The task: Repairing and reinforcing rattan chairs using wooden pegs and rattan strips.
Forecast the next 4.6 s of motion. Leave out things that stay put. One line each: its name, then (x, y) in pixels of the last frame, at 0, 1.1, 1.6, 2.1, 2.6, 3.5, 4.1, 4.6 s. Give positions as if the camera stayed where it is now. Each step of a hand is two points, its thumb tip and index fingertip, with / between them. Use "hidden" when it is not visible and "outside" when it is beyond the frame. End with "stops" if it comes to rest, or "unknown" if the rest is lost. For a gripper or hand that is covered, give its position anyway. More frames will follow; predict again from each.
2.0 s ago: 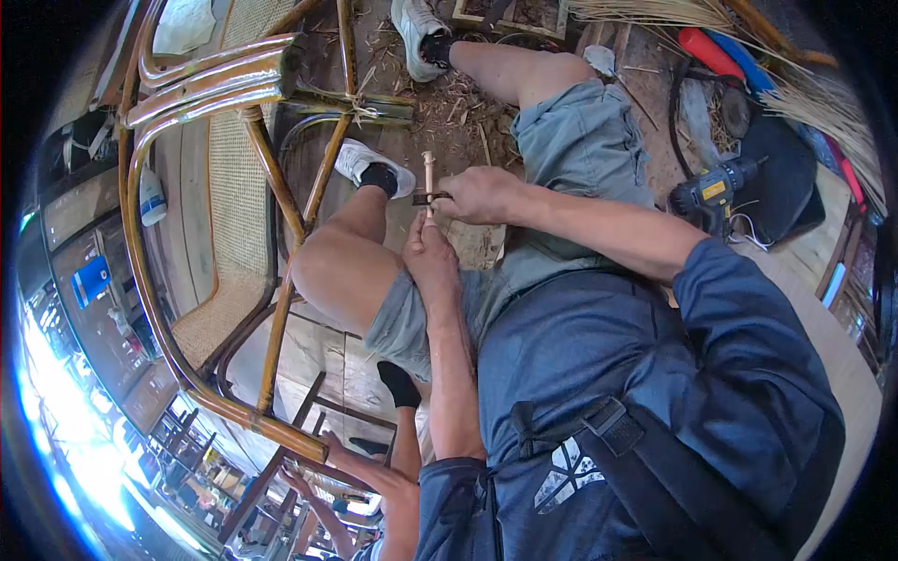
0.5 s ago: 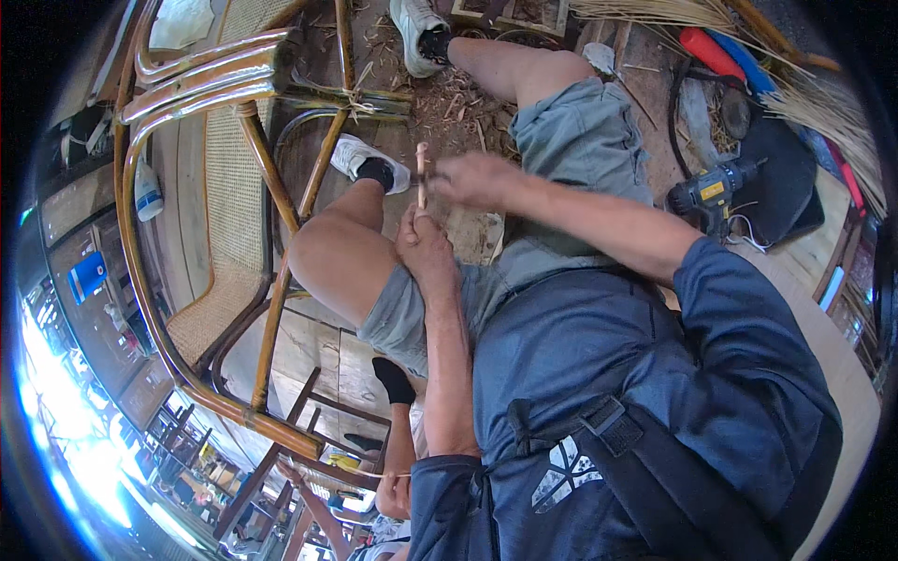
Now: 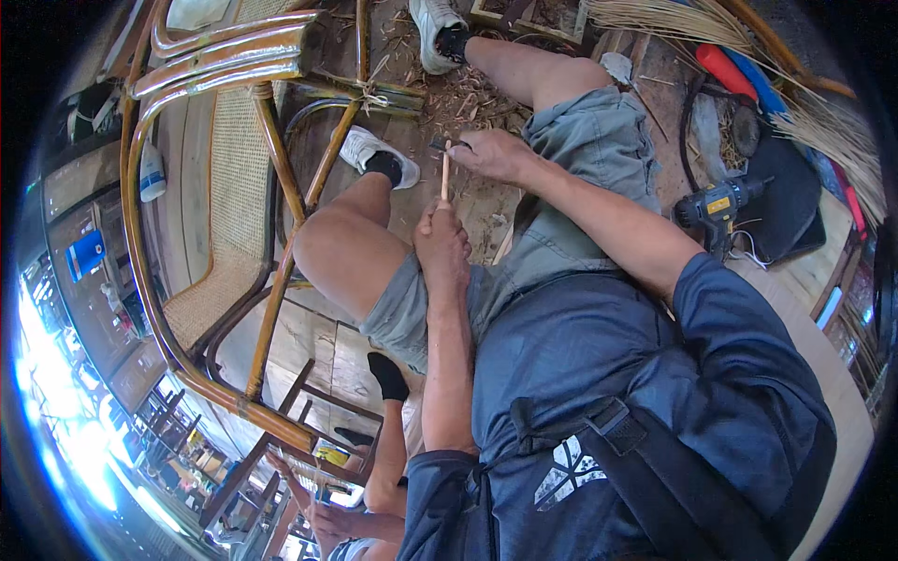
dark-handled knife: (445, 143) (445, 152) (442, 148) (444, 143) (446, 169) (453, 155) (445, 163) (439, 179)
right hand: (451, 155)/(459, 153) (450, 168)/(463, 165) (450, 170)/(457, 165) (454, 154)/(463, 149) (452, 168)/(462, 163) (452, 161)/(462, 159) (448, 176)/(457, 169) (448, 182)/(451, 173)

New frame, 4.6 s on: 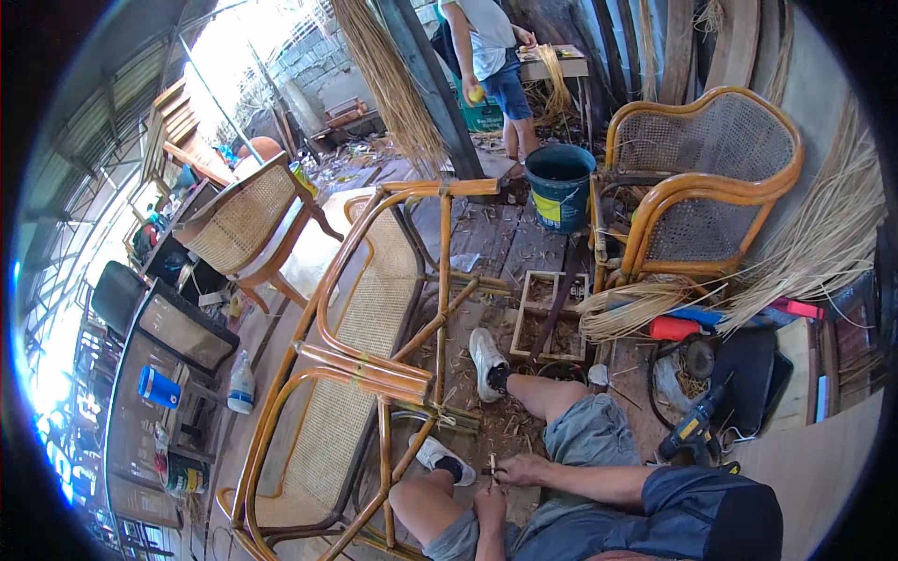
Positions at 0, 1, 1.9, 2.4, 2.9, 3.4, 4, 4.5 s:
pale wooden peg: (492, 471) (507, 466) (504, 461) (510, 450) (476, 455) (480, 445) (499, 458) (492, 461)
dark-handled knife: (492, 470) (504, 450) (499, 431) (510, 410) (521, 428) (517, 443) (509, 428) (502, 422)
left hand: (496, 482)/(502, 485) (509, 470)/(511, 478) (511, 473)/(510, 479) (512, 468)/(510, 475) (497, 449)/(502, 447) (485, 458)/(493, 459) (494, 479)/(500, 473) (495, 482)/(500, 475)
right hand: (498, 471)/(502, 466) (505, 451)/(511, 449) (499, 443)/(510, 445) (507, 424)/(512, 424) (510, 433)/(512, 439) (514, 449)/(515, 439) (503, 440)/(512, 440) (502, 434)/(510, 435)

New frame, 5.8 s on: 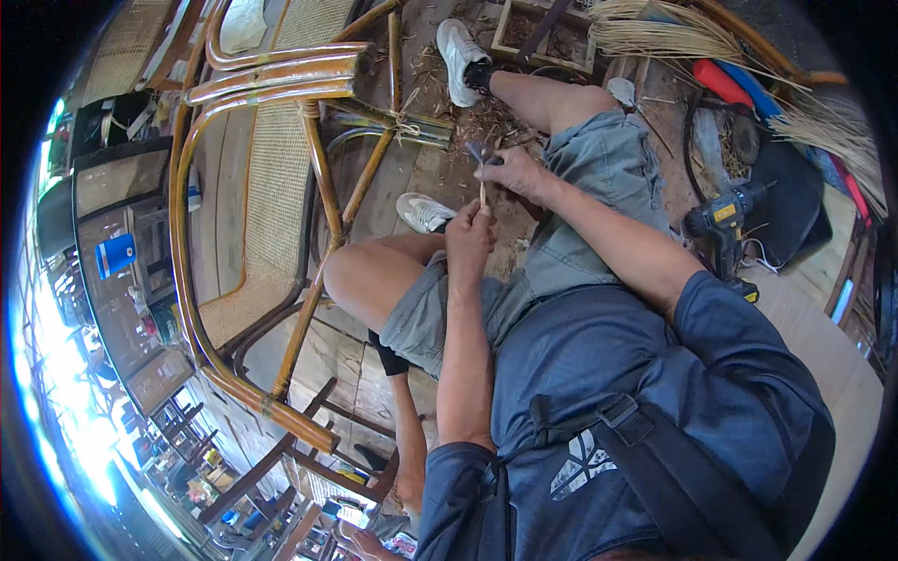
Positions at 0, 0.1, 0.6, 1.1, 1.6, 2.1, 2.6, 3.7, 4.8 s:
pale wooden peg: (483, 194) (491, 192) (468, 176) (469, 180) (483, 194) (456, 176) (460, 178) (470, 198) (443, 221)
dark-handled knife: (481, 153) (497, 135) (479, 166) (473, 183) (483, 144) (465, 203) (482, 150) (497, 109) (657, 162)
left hand: (483, 210)/(492, 210) (487, 215)/(496, 221) (473, 210)/(484, 220) (465, 214)/(474, 215) (480, 213)/(484, 205) (461, 210)/(469, 213) (453, 220)/(463, 214) (465, 238)/(470, 238) (469, 225)/(461, 215)
right hand: (477, 169)/(485, 172) (484, 159)/(494, 165) (480, 178)/(486, 178) (477, 195)/(487, 189) (479, 165)/(486, 172) (474, 200)/(480, 196) (477, 164)/(489, 163) (505, 122)/(509, 132) (651, 165)/(657, 146)

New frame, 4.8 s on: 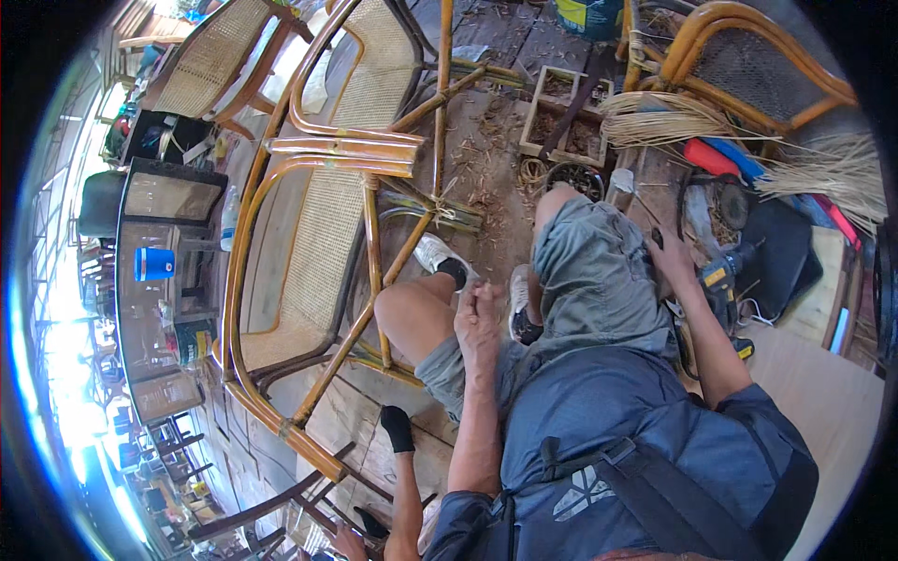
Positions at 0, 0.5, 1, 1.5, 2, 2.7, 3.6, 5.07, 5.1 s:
pale wooden peg: (471, 285) (421, 226) (339, 233) (408, 170) (407, 158) hidden (308, 211) hidden hidden
dark-handled knife: (657, 238) (658, 233) hidden hidden hidden hidden (677, 230) (667, 242) (667, 242)
rattan bench with woven cane seat: (337, 161) (337, 161) (337, 161) (320, 180) (338, 178) (362, 175) (383, 105) stops
left hand: (493, 289)/(487, 281) (414, 224)/(440, 243) (351, 223)/(366, 218) (406, 183)/(427, 176) (407, 171)/(412, 155) (351, 210)/(363, 214) (321, 198)/(338, 197) (338, 175)/(341, 174) (340, 179)/(345, 177)
right hand: (651, 242)/(657, 225) (656, 253)/(671, 236) (647, 206)/(656, 190) (399, 144)/(397, 117) (404, 129)/(410, 110) (413, 112)/(422, 113) (676, 238)/(682, 232) (680, 216)/(684, 208) (678, 222)/(682, 215)

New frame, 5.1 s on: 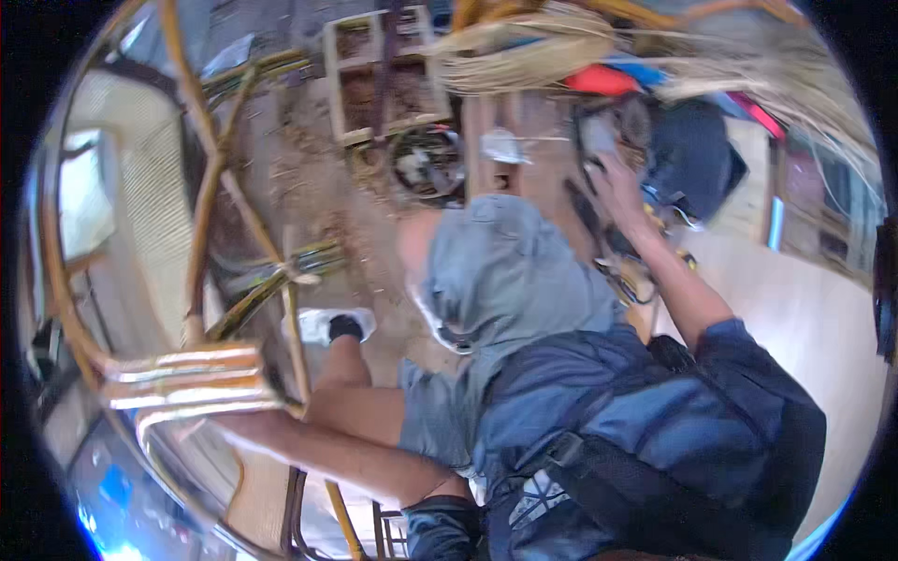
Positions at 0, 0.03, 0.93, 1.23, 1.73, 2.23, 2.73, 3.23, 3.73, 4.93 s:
pale wooden peg: hidden hidden (145, 449) (159, 466) (169, 503) (165, 511) (147, 512) (172, 532) (186, 516) (232, 527)
rattan bench with woven cane seat: (175, 367) (175, 367) (166, 382) (173, 376) (167, 415) (218, 431) (200, 355) (209, 364) (227, 366) (268, 394)
left hand: (198, 379)/(195, 356) (201, 377)/(200, 353) (159, 451)/(161, 445) (168, 462)/(166, 456) (177, 493)/(195, 497) (177, 505)/(191, 506) (165, 497)/(155, 495) (185, 515)/(180, 510) (191, 495)/(198, 493) (237, 514)/(237, 500)
right hand: (587, 166)/(587, 152) (586, 173)/(586, 160) (236, 367)/(214, 301) (226, 374)/(229, 316) (334, 355)/(306, 279) (399, 320)/(382, 273) (359, 312)/(344, 259) (378, 306)/(362, 255) (400, 278)/(386, 234) (428, 268)/(413, 207)

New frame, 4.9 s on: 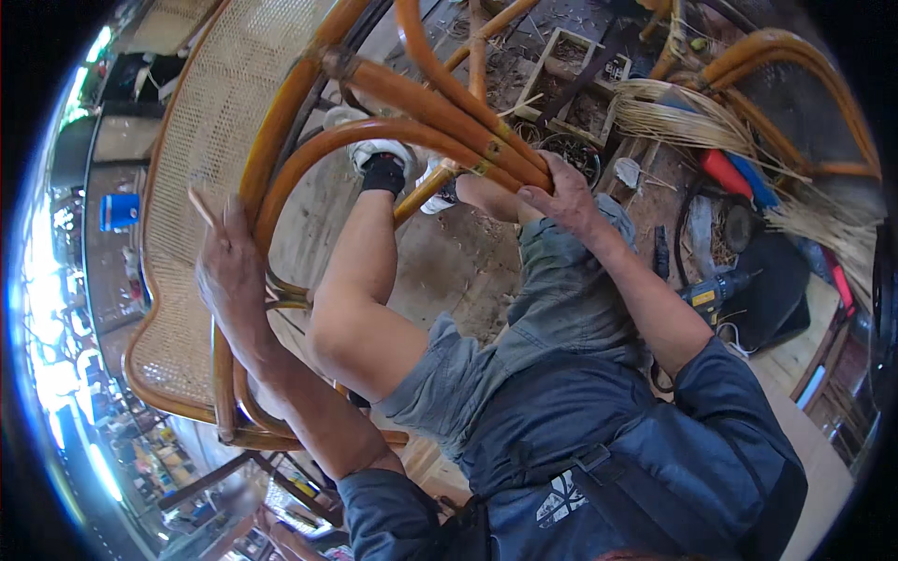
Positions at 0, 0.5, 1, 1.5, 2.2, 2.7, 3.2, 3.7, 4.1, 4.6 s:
pale wooden peg: (206, 213) (197, 204) (198, 210) (420, 226) (483, 175) stops
rattan bench with woven cane seat: (393, 91) (394, 92) (392, 94) (416, 118) (405, 108) (403, 108) (400, 104) (396, 105) (391, 103) (389, 101)
left hand: (230, 197)/(230, 213) (234, 181)/(236, 206) (235, 179)/(224, 207) (418, 212)/(434, 211) (485, 149)/(502, 158) (492, 148)/(506, 154) (496, 151)/(509, 159) (494, 151)/(506, 153) stops
right hand: (519, 194)/(537, 152) (523, 207)/(541, 152) (521, 209)/(542, 157) (521, 204)/(535, 156) (556, 193)/(565, 154) (554, 195)/(551, 155) (545, 198)/(548, 155) (546, 198)/(552, 159) (543, 197)/(544, 164) (545, 196)/(545, 162)

